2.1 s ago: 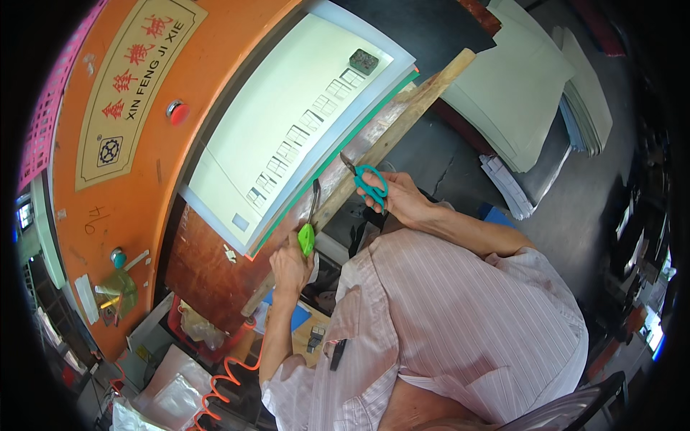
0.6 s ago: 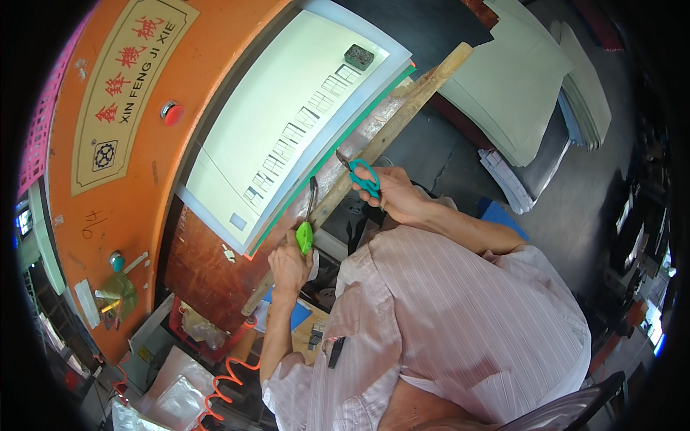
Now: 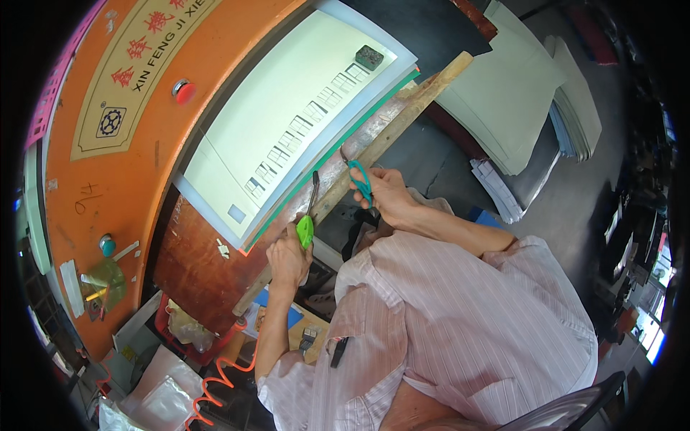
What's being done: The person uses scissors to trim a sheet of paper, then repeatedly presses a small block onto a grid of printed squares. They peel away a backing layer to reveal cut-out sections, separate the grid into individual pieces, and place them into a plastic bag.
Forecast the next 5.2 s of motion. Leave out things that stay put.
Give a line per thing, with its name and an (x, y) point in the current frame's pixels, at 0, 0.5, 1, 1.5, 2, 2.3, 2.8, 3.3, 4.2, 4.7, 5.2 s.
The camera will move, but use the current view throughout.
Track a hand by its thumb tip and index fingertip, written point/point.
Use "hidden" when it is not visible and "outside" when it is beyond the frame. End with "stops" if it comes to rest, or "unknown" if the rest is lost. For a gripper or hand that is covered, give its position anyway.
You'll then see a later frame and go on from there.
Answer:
teal-handled scissors: (358, 177) (314, 161) (343, 182) (360, 180) (360, 182) (360, 181) (361, 179) (364, 179) (362, 182) (362, 182) (359, 175)
right hand: (350, 169)/(351, 182) (316, 146)/(310, 152) (338, 159)/(334, 169) (357, 168)/(346, 180) (358, 171)/(348, 183) (357, 170)/(345, 181) (356, 168)/(349, 181) (359, 169)/(357, 183) (356, 173)/(355, 186) (356, 172)/(354, 186) (352, 165)/(352, 176)

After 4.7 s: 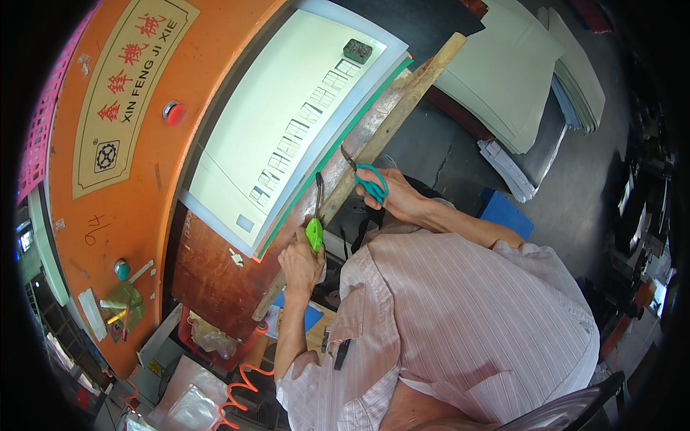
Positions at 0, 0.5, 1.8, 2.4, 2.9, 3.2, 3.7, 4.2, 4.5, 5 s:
teal-handled scissors: (365, 179) (360, 171) (354, 16) hidden hidden hidden hidden hidden hidden hidden
green air blow gun with orange coiled hose: (315, 233) (314, 232) (323, 246) (332, 248) (318, 244) (325, 247) (322, 248) (314, 248) (292, 268) (317, 213)
left hand: (319, 246)/(304, 235) (318, 244)/(303, 234) (328, 256)/(318, 247) (339, 255)/(324, 242) (320, 255)/(311, 238) (328, 257)/(318, 241) (325, 256)/(315, 240) (315, 263)/(306, 248) (294, 275)/(292, 266) (318, 225)/(314, 214)
right hand: (358, 169)/(358, 183) (353, 163)/(355, 174) (374, 13)/outside outside (377, 118)/(381, 112) (371, 126)/(376, 123) (350, 148)/(355, 143) (355, 147)/(362, 140) (355, 137)/(359, 131) (418, 95)/(417, 88)

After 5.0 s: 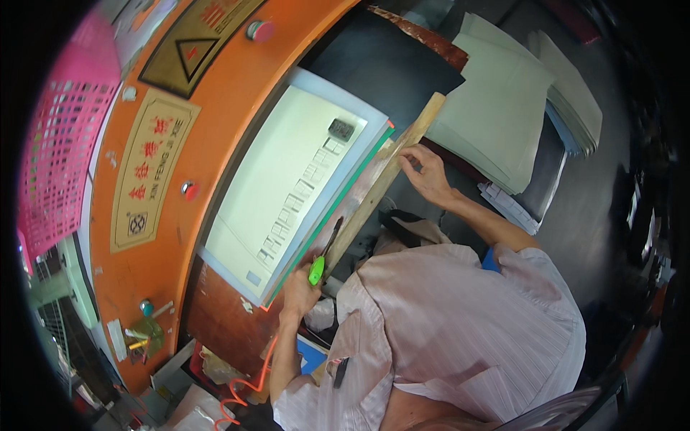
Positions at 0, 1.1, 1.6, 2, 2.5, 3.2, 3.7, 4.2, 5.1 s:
green air blow gun with orange coiled hose: (317, 269) (322, 287) (325, 285) (326, 295) (265, 370) hidden hidden hidden hidden
small dark green cutting die block: (341, 130) (341, 130) (341, 130) (341, 130) (340, 122) (340, 127) (340, 127) (328, 112) (246, 245)
left hand: (318, 280)/(315, 270) (326, 296)/(316, 281) (328, 292)/(317, 273) (332, 305)/(314, 297) (272, 376)/(258, 376) (236, 337)/(226, 337) (275, 231)/(255, 221) (270, 239)/(253, 230) (297, 288)/(294, 284)
right hand: (402, 161)/(401, 155) (422, 46)/(431, 49) (389, 34)/(395, 27) (363, 58)/(361, 50) (343, 116)/(343, 96) (357, 126)/(350, 106) (344, 129)/(344, 110) (328, 121)/(331, 105) (251, 252)/(240, 234)

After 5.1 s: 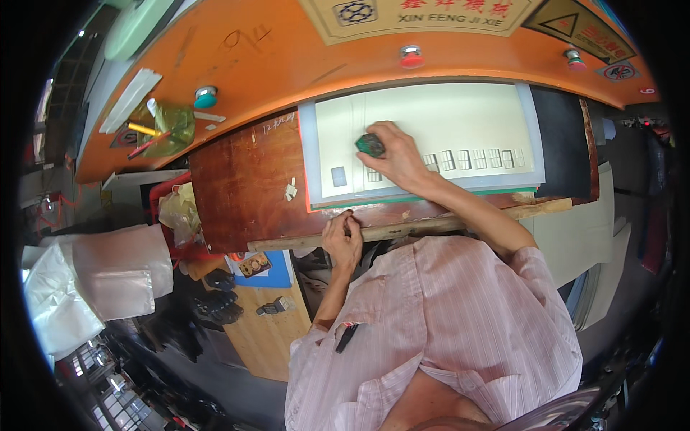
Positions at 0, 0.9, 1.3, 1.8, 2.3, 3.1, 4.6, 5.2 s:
small dark green cutting die block: (371, 145) (341, 150) (336, 143) (336, 143) hidden hidden (366, 123) (368, 139)
left hand: (350, 218)/(350, 212) (358, 222)/(357, 216) (353, 215)/(353, 209) (346, 179)/(347, 174) (338, 159)/(339, 155) (335, 158)/(334, 155) (345, 193)/(324, 179) (362, 215)/(359, 207)
right hand: (362, 154)/(369, 131) (347, 163)/(338, 138) (359, 155)/(356, 129) (539, 94)/(535, 93) (554, 93)/(551, 96) (502, 118)/(501, 119) (371, 140)/(371, 122) (368, 155)/(364, 131)

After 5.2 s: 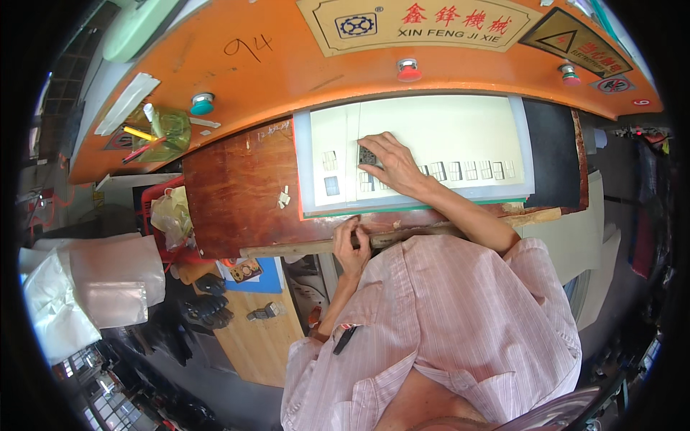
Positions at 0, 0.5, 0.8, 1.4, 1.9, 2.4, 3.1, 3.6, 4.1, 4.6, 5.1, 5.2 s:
small dark green cutting die block: (369, 155) (380, 144) (380, 144) (380, 144) (380, 144) (401, 149) (405, 160) (431, 172) stops
left hand: (357, 225)/(354, 217) (360, 189)/(360, 183) (355, 170)/(355, 163) (356, 167)/(356, 163) (344, 176)/(344, 163) (353, 197)/(352, 184) (373, 230)/(375, 221) (382, 205)/(382, 197) (381, 192)/(380, 185) (378, 187)/(377, 182) (371, 177)/(365, 156) (369, 164)/(364, 139)
right hand: (364, 167)/(361, 142) (558, 96)/(555, 94) (561, 108)/(557, 107) (448, 173)/(450, 170) (409, 171)/(417, 150) (398, 148)/(385, 149) (390, 177)/(387, 152) (518, 134)/(519, 128) (561, 187)/(559, 182) (472, 208)/(472, 202) (437, 180)/(445, 163) (404, 167)/(410, 141)

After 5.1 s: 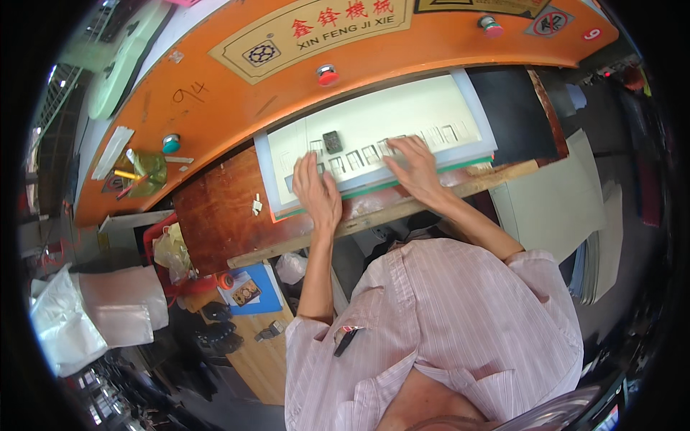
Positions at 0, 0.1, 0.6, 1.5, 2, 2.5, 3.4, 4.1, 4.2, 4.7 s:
small dark green cutting die block: (332, 142) (332, 142) (345, 110) (357, 124) (357, 124) (357, 124) (353, 135) (365, 145) (365, 141) (343, 116)
left hand: (326, 175)/(317, 157) (323, 164)/(314, 144) (328, 180)/(319, 162) (355, 201)/(357, 194) (355, 189)/(356, 184) (351, 187)/(352, 184) (341, 173)/(331, 153) (369, 212)/(370, 202) (373, 213)/(374, 204) (352, 181)/(350, 174)
right hand: (385, 162)/(388, 145) (353, 159)/(351, 134) (358, 150)/(353, 132) (484, 70)/(481, 68) (497, 139)/(496, 134) (428, 182)/(428, 176) (356, 148)/(353, 132) (368, 156)/(358, 135) (368, 152)/(360, 129) (545, 111)/(538, 113)

